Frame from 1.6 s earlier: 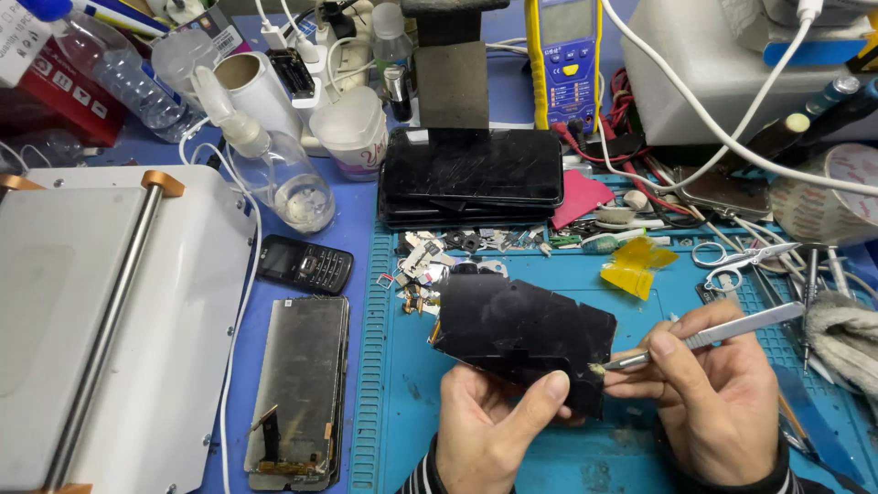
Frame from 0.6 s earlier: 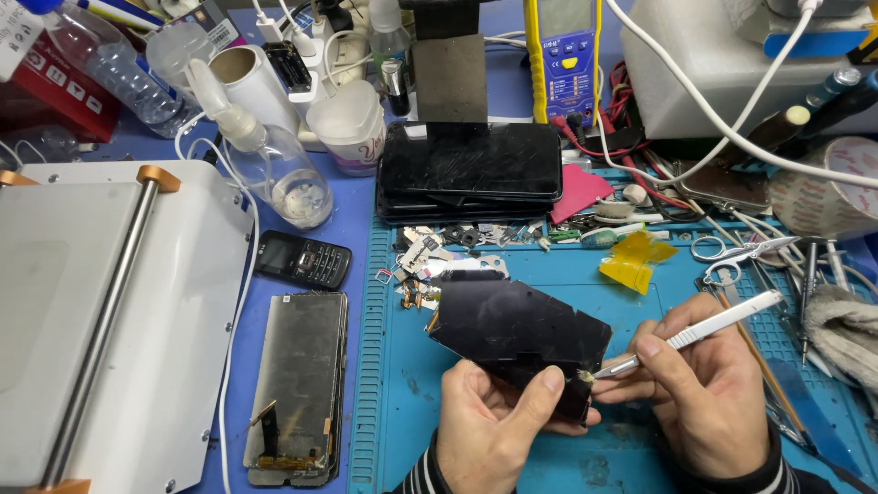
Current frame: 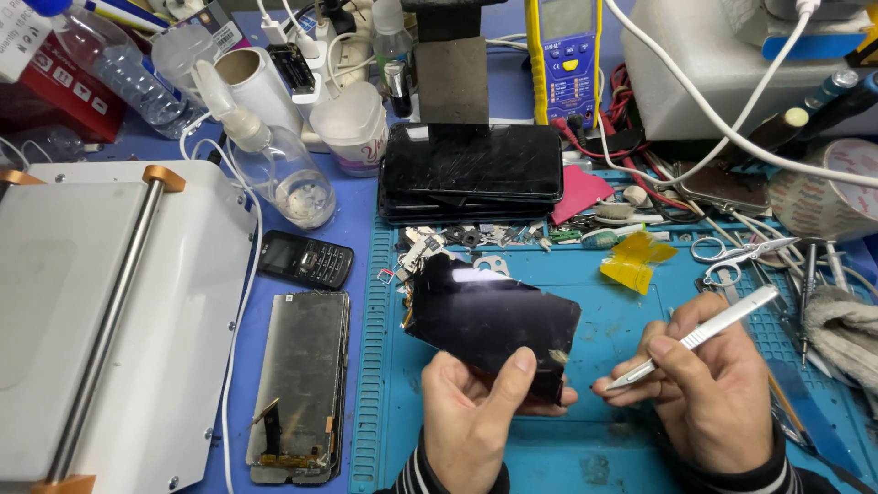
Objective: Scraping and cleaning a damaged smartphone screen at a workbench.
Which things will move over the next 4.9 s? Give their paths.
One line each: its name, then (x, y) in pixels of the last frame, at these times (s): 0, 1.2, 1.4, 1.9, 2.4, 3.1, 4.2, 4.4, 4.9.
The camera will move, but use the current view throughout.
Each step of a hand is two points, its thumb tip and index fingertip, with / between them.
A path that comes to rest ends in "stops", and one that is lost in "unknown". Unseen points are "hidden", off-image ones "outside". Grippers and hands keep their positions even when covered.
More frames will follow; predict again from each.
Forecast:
cracked black smartphone screen: (494, 321) (511, 333) (506, 331) (505, 323) stops
metal scalpel: (691, 340) (703, 329) (698, 326) (693, 323) (683, 326) (672, 326) (679, 327) (677, 329) (667, 328)
left hand: (529, 362)/(532, 346) (556, 376)/(555, 356) (548, 374)/(550, 359) (546, 369)/(548, 363) (547, 368)/(553, 366) (546, 368)/(547, 356) (543, 369)/(540, 355) (542, 374)/(536, 359) (538, 368)/(537, 355)
right hand: (660, 341)/(677, 328) (676, 329)/(688, 317) (668, 327)/(682, 316) (658, 324)/(677, 311) (644, 332)/(664, 317) (639, 335)/(653, 320) (642, 334)/(659, 323) (638, 337)/(655, 323) (634, 339)/(648, 330)

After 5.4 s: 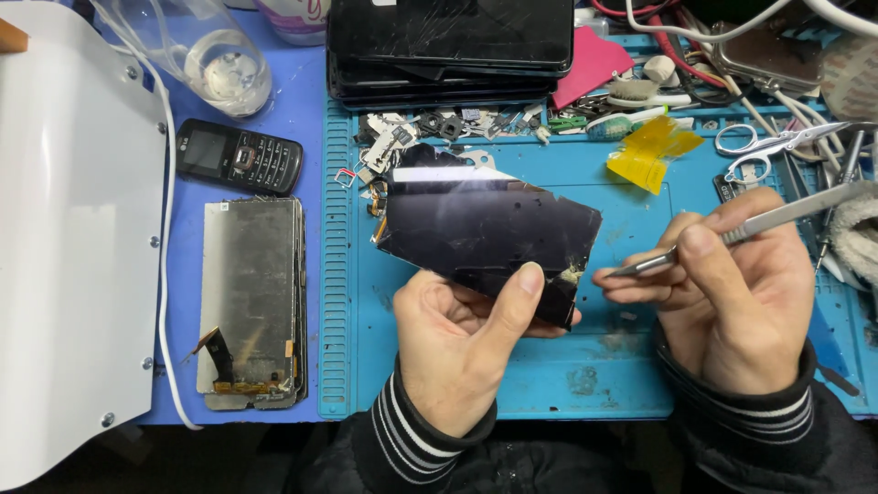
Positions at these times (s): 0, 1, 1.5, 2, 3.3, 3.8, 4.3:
cracked black smartphone screen: (487, 233) (488, 263) (490, 265) (495, 254) (503, 242) (480, 229) (495, 236)
metal scalpel: (734, 233) (723, 236) (723, 236) (709, 239) (700, 241) (714, 238) (722, 236)
left hand: (535, 282)/(535, 266) (539, 287)/(530, 234) (549, 296)/(552, 267) (544, 283)/(537, 241) (531, 267)/(530, 292) (500, 254)/(508, 280) (524, 264)/(527, 293)
right hand: (698, 238)/(712, 220) (676, 241)/(700, 230) (678, 238)/(702, 224) (665, 248)/(679, 236) (660, 252)/(677, 238) (681, 240)/(700, 224) (684, 238)/(702, 229)

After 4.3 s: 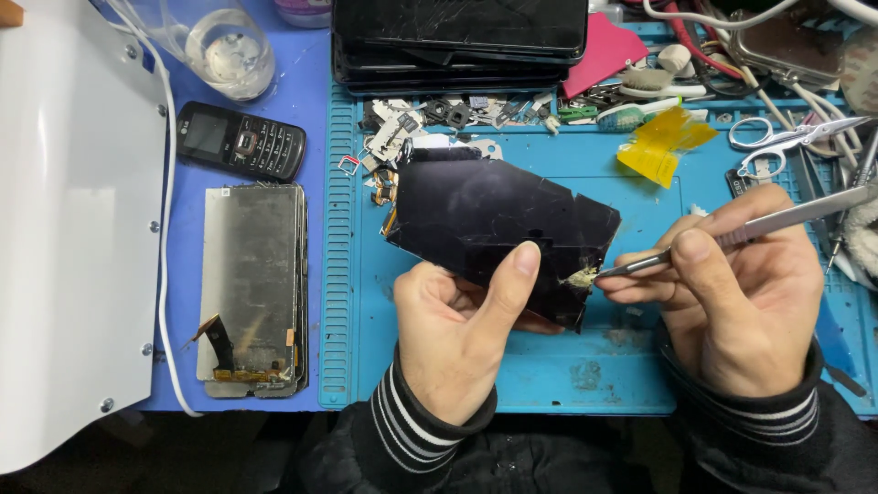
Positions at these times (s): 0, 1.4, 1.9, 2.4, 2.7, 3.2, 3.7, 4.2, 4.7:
cracked black smartphone screen: (501, 231) (509, 235) (483, 225) (499, 227) (499, 224) (502, 234) (502, 239) (478, 228) (489, 221)
metal scalpel: (731, 236) (700, 246) (716, 247) (724, 234) (724, 233) (701, 243) (688, 252) (704, 246) (706, 244)
left hand: (530, 261)/(531, 289) (519, 257)/(530, 259) (491, 245)/(504, 248) (520, 253)/(522, 275) (538, 267)/(532, 290) (529, 262)/(532, 268) (519, 264)/(527, 254) (502, 259)/(512, 252) (527, 279)/(528, 255)
right hand: (692, 237)/(710, 228) (659, 260)/(677, 249) (684, 251)/(702, 241) (683, 239)/(701, 230) (675, 244)/(690, 233) (658, 259)/(675, 244) (650, 268)/(668, 255) (675, 248)/(687, 243) (670, 246)/(687, 235)

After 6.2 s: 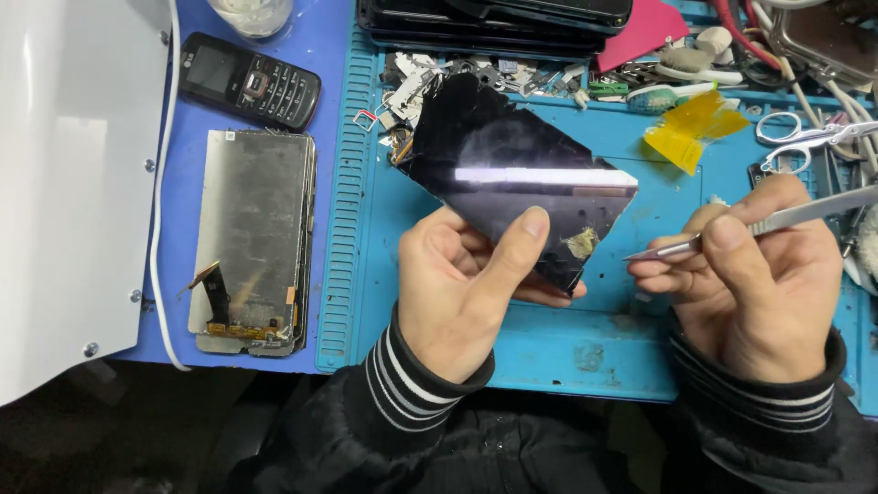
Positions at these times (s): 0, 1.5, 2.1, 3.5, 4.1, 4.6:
cracked black smartphone screen: (513, 180) (507, 177) (516, 184) (502, 221) (496, 220) (498, 228)
metal scalpel: (757, 228) (755, 227) (749, 232) (767, 227) (762, 246) (770, 243)
left hand: (539, 230)/(538, 224) (540, 231)/(538, 217) (566, 248)/(546, 234) (564, 259)/(577, 248) (570, 257)/(573, 221) (581, 267)/(589, 244)
right hand: (723, 227)/(736, 220) (719, 223)/(737, 218) (705, 232)/(731, 225) (722, 224)/(751, 210) (701, 235)/(747, 236) (711, 232)/(752, 229)

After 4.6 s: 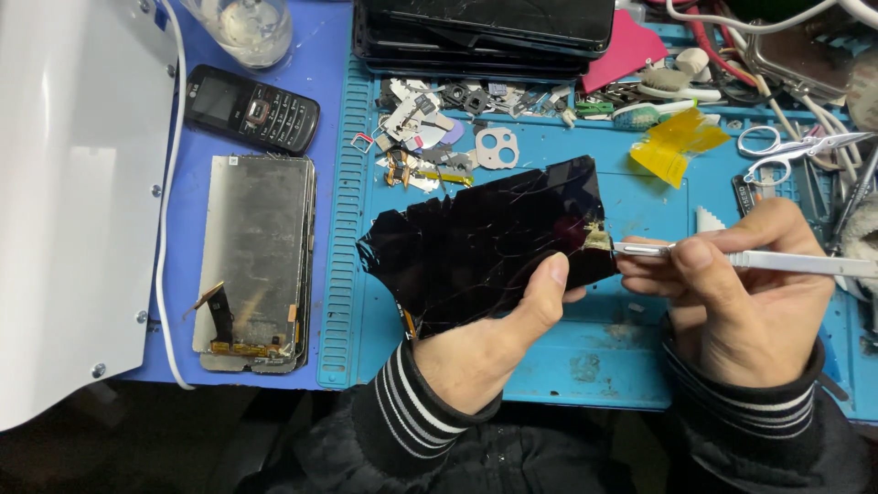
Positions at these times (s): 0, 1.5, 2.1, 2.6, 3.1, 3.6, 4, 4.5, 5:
cracked black smartphone screen: (491, 246) (490, 239) (490, 237) (488, 242) (465, 233) (396, 215) (412, 224) (424, 229) (432, 227)
metal scalpel: (748, 258) (750, 259) (729, 263) (741, 269) (756, 253) (701, 309) (639, 388) (731, 350) (715, 322)
left hand: (570, 282)/(577, 260) (558, 266)/(563, 234) (559, 270)/(567, 246) (570, 278)/(574, 249) (542, 260)/(545, 224) (442, 221)/(452, 167) (462, 234)/(479, 189) (480, 241)/(497, 199) (485, 240)/(496, 195)
right hand: (693, 248)/(731, 245) (708, 251)/(734, 248) (676, 262)/(697, 261) (686, 262)/(721, 264) (731, 255)/(751, 235) (588, 275)/(625, 281) (579, 345)/(584, 324) (797, 321)/(690, 286) (769, 302)/(681, 223)

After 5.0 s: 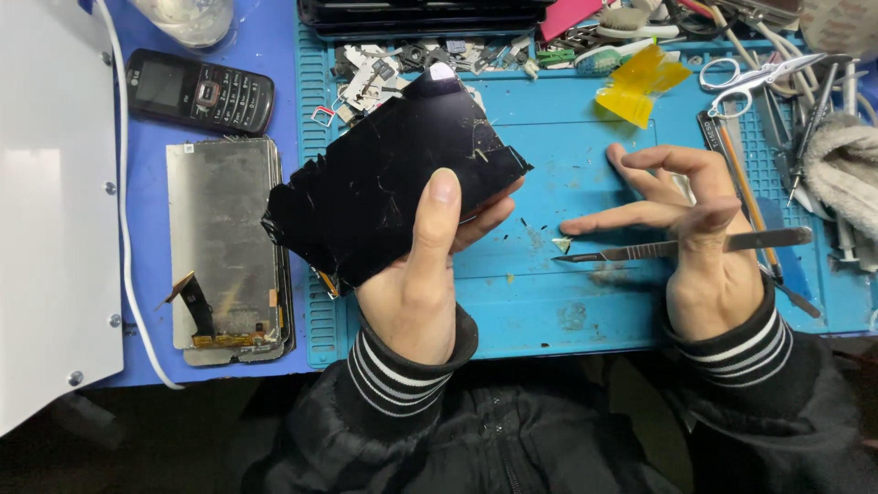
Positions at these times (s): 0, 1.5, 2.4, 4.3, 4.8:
cracked black smartphone screen: (397, 181) (461, 189) (509, 202) (558, 212) (556, 214)
metal scalpel: (683, 248) (790, 164) (753, 185) (729, 193) (727, 195)
left hand: (450, 187)/(458, 144) (524, 215)/(522, 175) (566, 239)/(565, 192) outside unknown
right hand: (729, 214)/(647, 160) (728, 162)/(707, 157) (718, 171)/(664, 145) (666, 171)/(628, 155) (666, 173)/(626, 156)

